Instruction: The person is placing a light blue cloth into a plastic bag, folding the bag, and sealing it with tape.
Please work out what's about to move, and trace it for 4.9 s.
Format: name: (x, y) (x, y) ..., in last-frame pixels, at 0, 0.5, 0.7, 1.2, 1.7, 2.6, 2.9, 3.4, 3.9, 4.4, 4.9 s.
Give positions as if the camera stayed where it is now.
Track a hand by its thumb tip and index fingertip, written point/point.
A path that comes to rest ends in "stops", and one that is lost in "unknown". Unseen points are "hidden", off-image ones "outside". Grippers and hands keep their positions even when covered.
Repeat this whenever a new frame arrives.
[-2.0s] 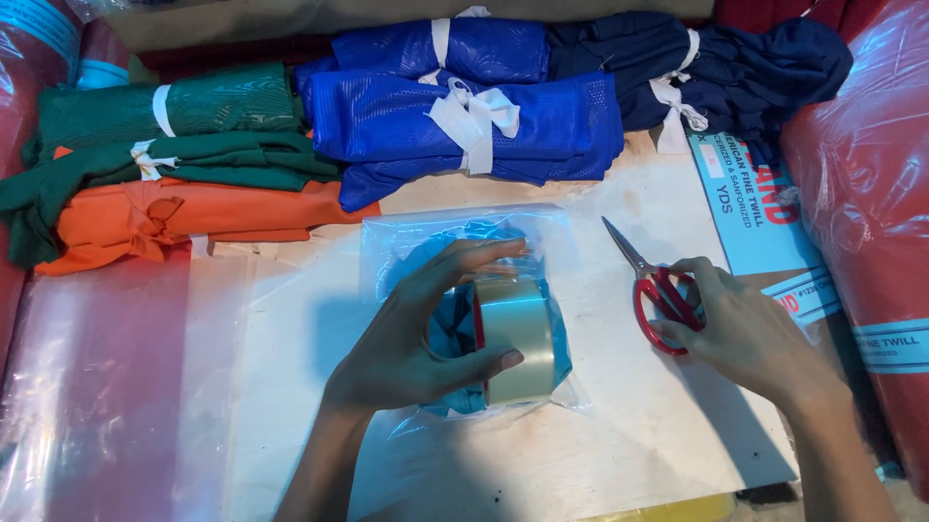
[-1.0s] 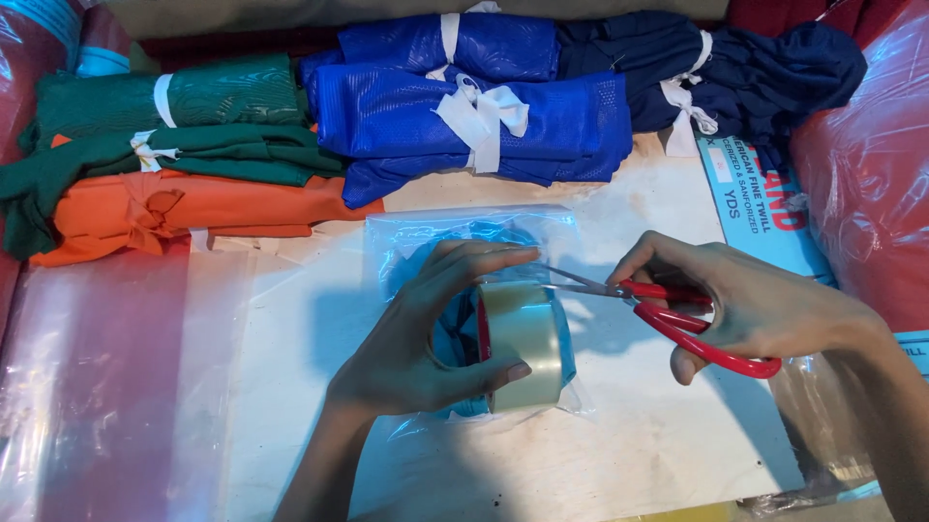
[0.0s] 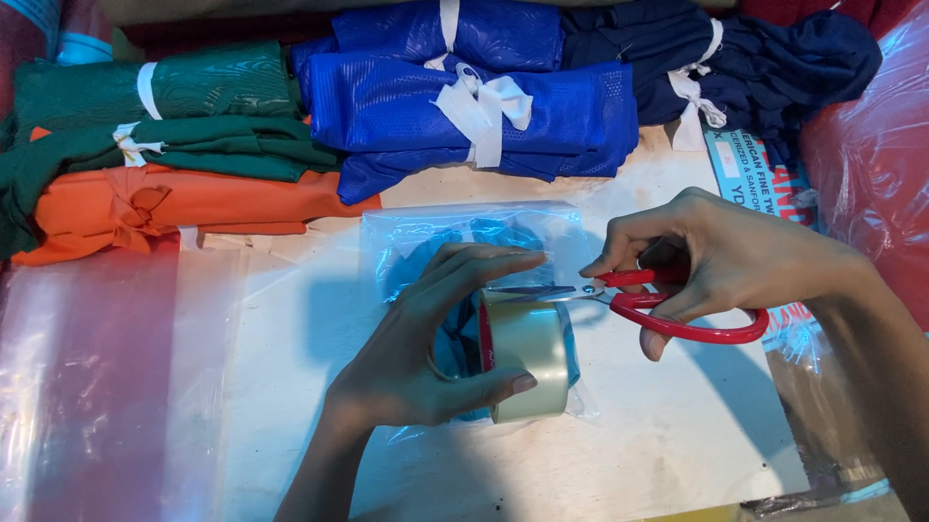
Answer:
red-handled scissors: (624, 296) (620, 294) (626, 298) (674, 251) (640, 268) (693, 304) stops
roll of clear tape: (525, 355) (525, 355) (522, 356) (528, 360) (535, 368) (707, 182) (681, 182) stops
clear plastic bag with light blue cloth: (469, 319) (469, 319) (469, 319) (469, 319) (469, 319) (469, 319) (469, 319) (469, 319) (497, 336) (509, 330) (533, 290)
left hand: (529, 378)/(538, 260) (529, 382)/(539, 261) (527, 386)/(535, 254) (530, 392)/(516, 233) (532, 402)/(515, 230) (376, 239)/(344, 205) (362, 215)/(293, 160) (409, 231)/(266, 174) (441, 273)/(293, 178) (464, 286)/(347, 180) (565, 389)/(590, 314)
right hand: (630, 336)/(607, 295) (627, 329)/(621, 301) (634, 343)/(624, 305) (675, 271)/(684, 224) (634, 285)/(646, 246) (687, 206)/(702, 211) (650, 202)/(663, 192) (555, 253)/(571, 197) (556, 276)/(605, 207) (557, 281)/(603, 208) (586, 232)/(625, 192)

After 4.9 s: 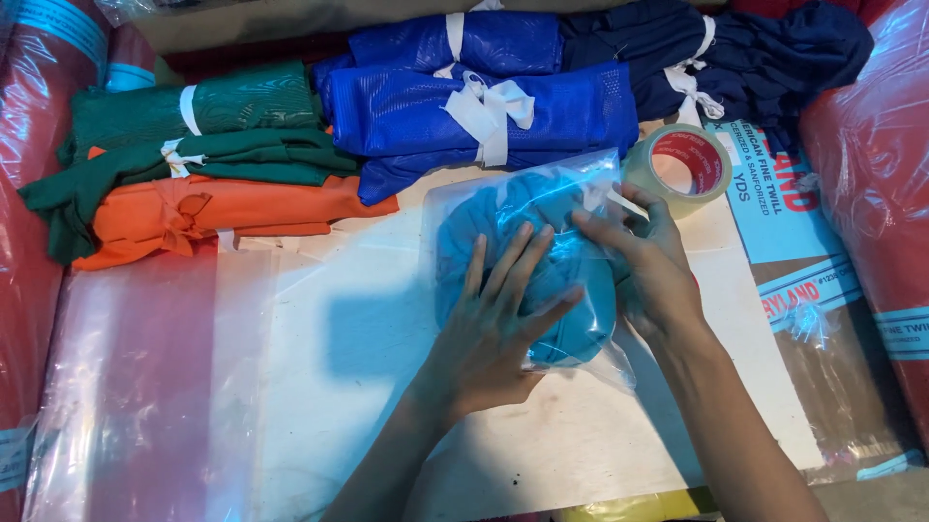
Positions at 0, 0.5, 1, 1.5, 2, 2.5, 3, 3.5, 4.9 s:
clear plastic bag with light blue cloth: (528, 267) (424, 218) (501, 243) (496, 256) (508, 264) (510, 269) (515, 277) (488, 304) (445, 304)
left hand: (569, 368)/(582, 288) (429, 307)/(377, 263) (304, 248)/(345, 190) (439, 246)/(380, 192) (465, 253)/(384, 199) (438, 248)/(383, 199) (445, 260)/(383, 191) (405, 238)/(369, 195) (597, 254)/(547, 166)
right hand: (577, 217)/(616, 183) (550, 238)/(502, 237) (573, 217)/(571, 186) (566, 217)/(559, 184) (556, 217)/(549, 189) (555, 210)/(559, 180) (574, 212)/(566, 195) (595, 281)/(577, 267) (629, 303)/(665, 287)

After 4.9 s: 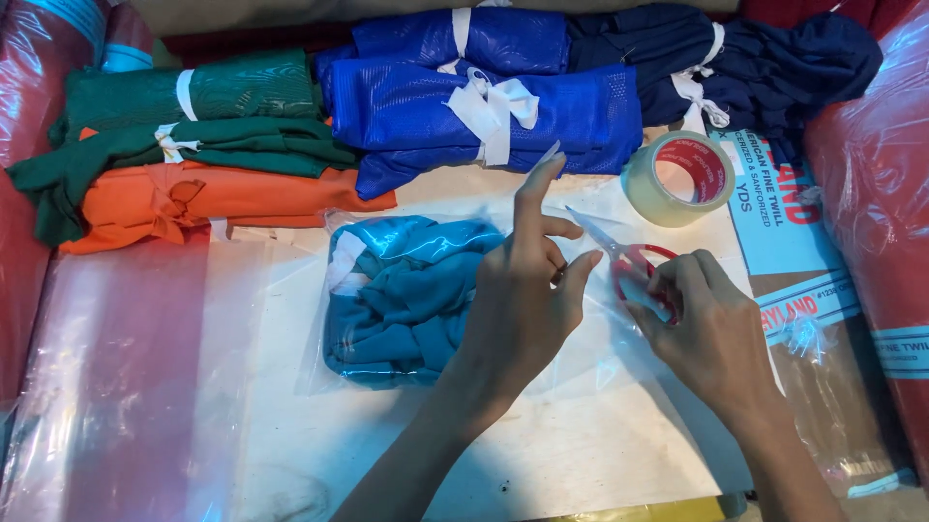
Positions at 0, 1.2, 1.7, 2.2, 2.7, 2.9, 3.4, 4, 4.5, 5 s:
left hand: (601, 256)/(554, 163) (376, 236)/(349, 199) (375, 233)/(331, 184) (364, 241)/(313, 189) (357, 241)/(304, 191) (355, 238)/(305, 188) (354, 240)/(308, 189) (362, 236)/(310, 187) (363, 239)/(311, 187) (376, 244)/(319, 191)
right hand: (629, 308)/(668, 293) (519, 376)/(472, 317) (543, 289)/(512, 298) (505, 339)/(469, 263) (524, 341)/(487, 296) (508, 364)/(459, 318) (451, 340)/(439, 243) (438, 318)/(415, 281) (438, 328)/(444, 287) (438, 331)/(438, 283)

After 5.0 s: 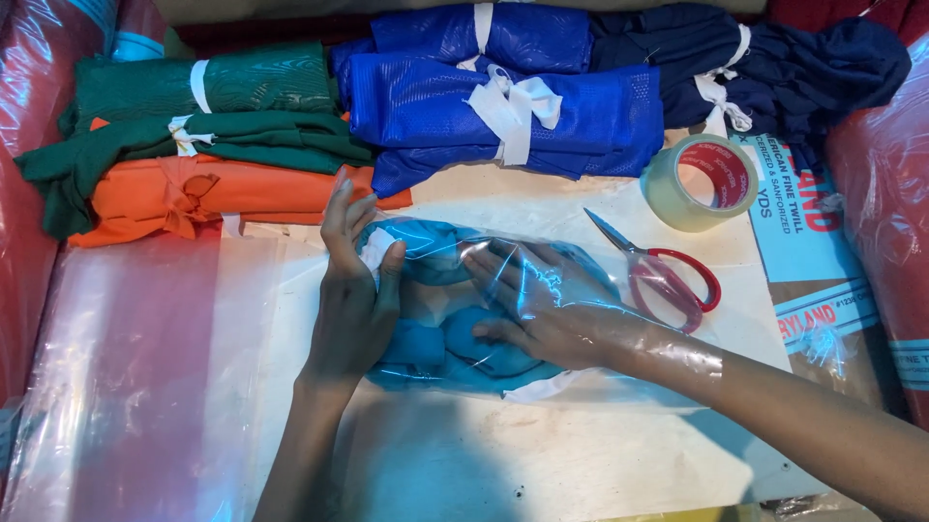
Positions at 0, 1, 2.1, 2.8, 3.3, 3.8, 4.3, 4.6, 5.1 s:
left hand: (403, 239)/(348, 183) (412, 238)/(356, 180) (409, 239)/(362, 184) (410, 239)/(363, 182) (417, 244)/(386, 187) (418, 243)/(384, 184) (413, 241)/(386, 186) (416, 244)/(402, 202) (413, 248)/(404, 208)
right hand: (466, 330)/(462, 280) (535, 322)/(542, 274) (533, 345)/(505, 313) (554, 359)/(517, 296) (539, 383)/(497, 318) (515, 382)/(485, 362) (512, 405)/(465, 317) (527, 357)/(489, 326) (476, 346)/(470, 332)

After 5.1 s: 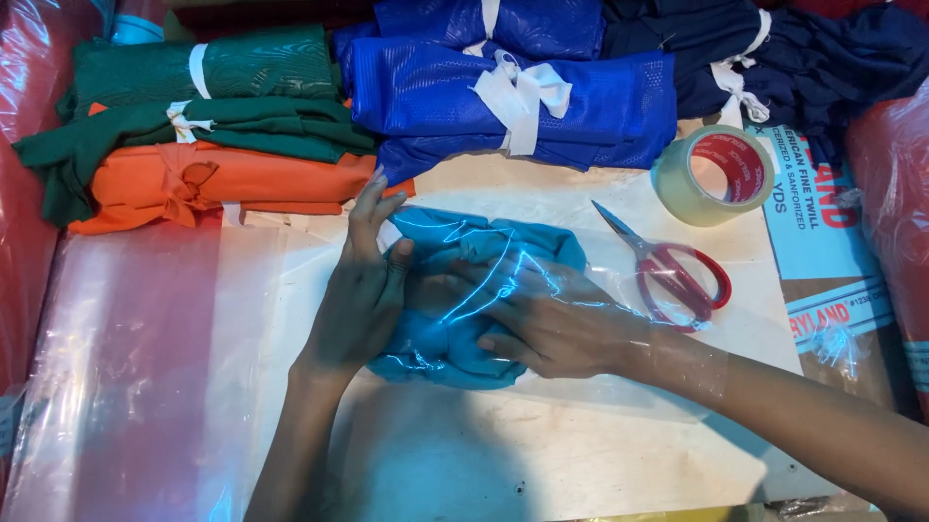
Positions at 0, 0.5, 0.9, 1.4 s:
right hand: (478, 343)/(473, 329) (499, 357)/(457, 304) (565, 360)/(521, 308) (557, 343)/(540, 265)

